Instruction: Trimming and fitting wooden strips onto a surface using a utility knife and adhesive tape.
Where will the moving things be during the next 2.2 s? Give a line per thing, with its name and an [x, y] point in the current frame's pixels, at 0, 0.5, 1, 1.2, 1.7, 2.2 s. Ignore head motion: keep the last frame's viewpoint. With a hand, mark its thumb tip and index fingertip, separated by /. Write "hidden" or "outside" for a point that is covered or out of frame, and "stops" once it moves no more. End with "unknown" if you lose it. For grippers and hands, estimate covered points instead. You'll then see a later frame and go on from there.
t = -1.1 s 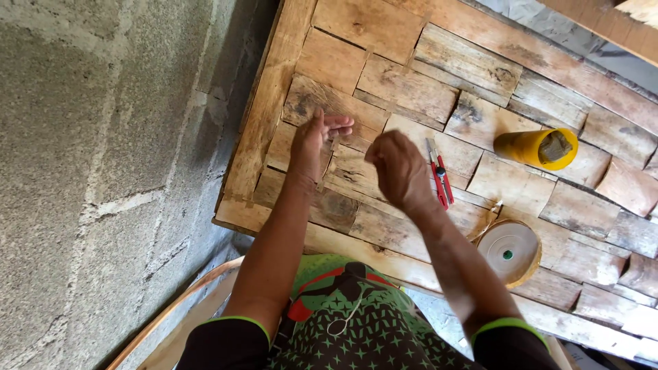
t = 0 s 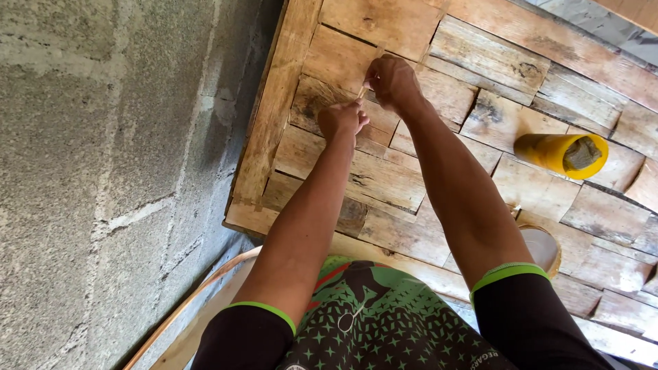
left hand: [360, 100]/[362, 105] [359, 98]/[360, 110] [356, 97]/[357, 109] [356, 98]/[354, 110] [357, 93]/[341, 109] [352, 95]/[344, 108]
right hand: [367, 82]/[369, 80] [369, 78]/[373, 80] [371, 76]/[382, 56] [374, 69]/[386, 63] [364, 82]/[386, 62] [383, 100]/[386, 77]

